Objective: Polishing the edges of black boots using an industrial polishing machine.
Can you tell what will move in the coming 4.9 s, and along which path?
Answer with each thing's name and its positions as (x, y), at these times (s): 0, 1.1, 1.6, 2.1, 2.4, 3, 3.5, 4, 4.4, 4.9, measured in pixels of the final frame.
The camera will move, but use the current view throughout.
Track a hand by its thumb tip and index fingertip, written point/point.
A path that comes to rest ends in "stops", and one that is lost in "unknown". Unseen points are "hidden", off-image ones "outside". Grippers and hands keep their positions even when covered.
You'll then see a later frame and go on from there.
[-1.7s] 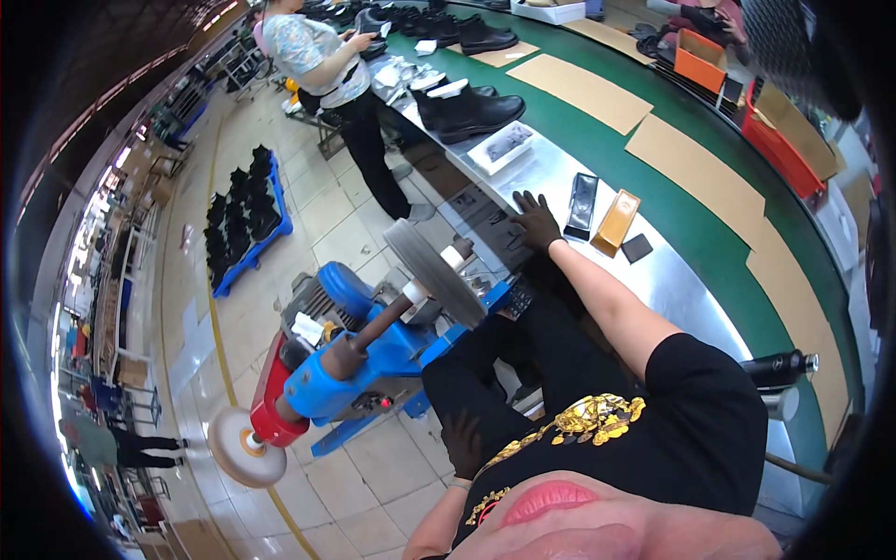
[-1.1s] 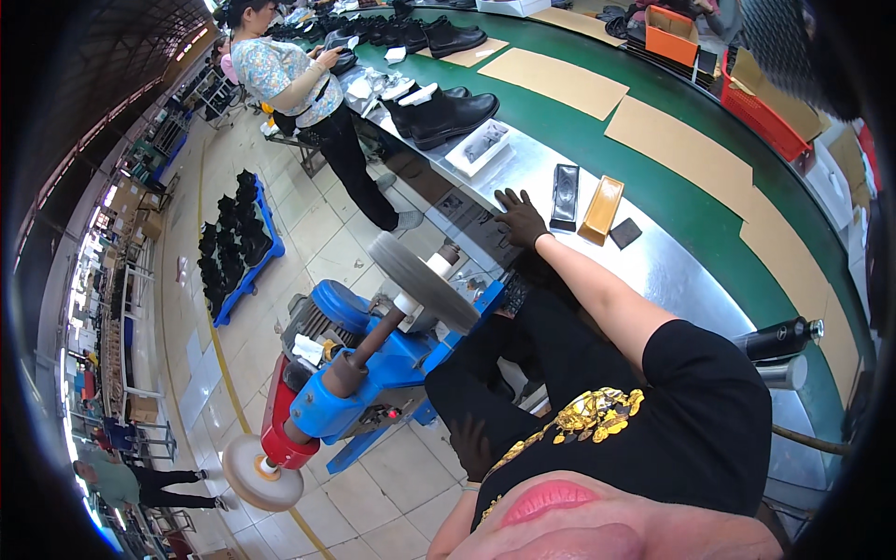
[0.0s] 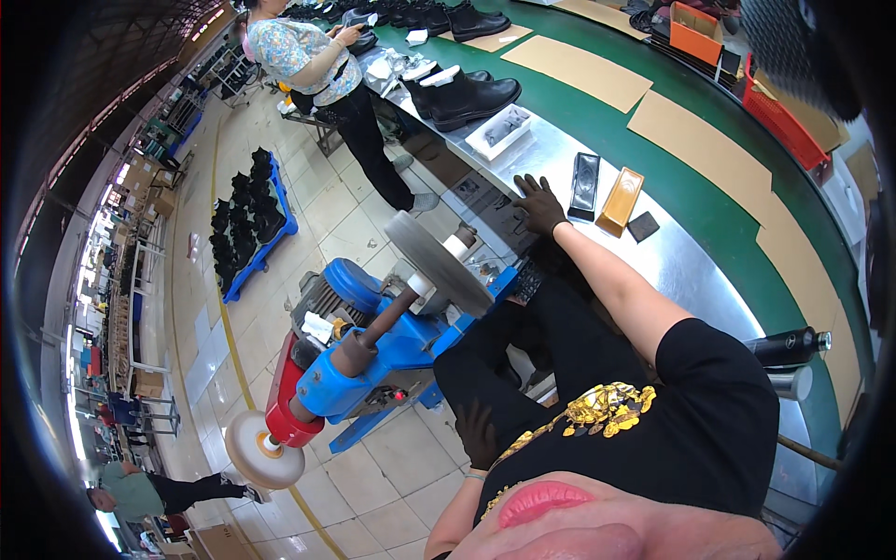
left hand: (492, 424)/(490, 408) (492, 424)/(490, 409) (492, 423)/(490, 408) (471, 403)/(462, 378) (205, 501)/(179, 318) (488, 384)/(476, 368) (513, 368)/(506, 360) stops

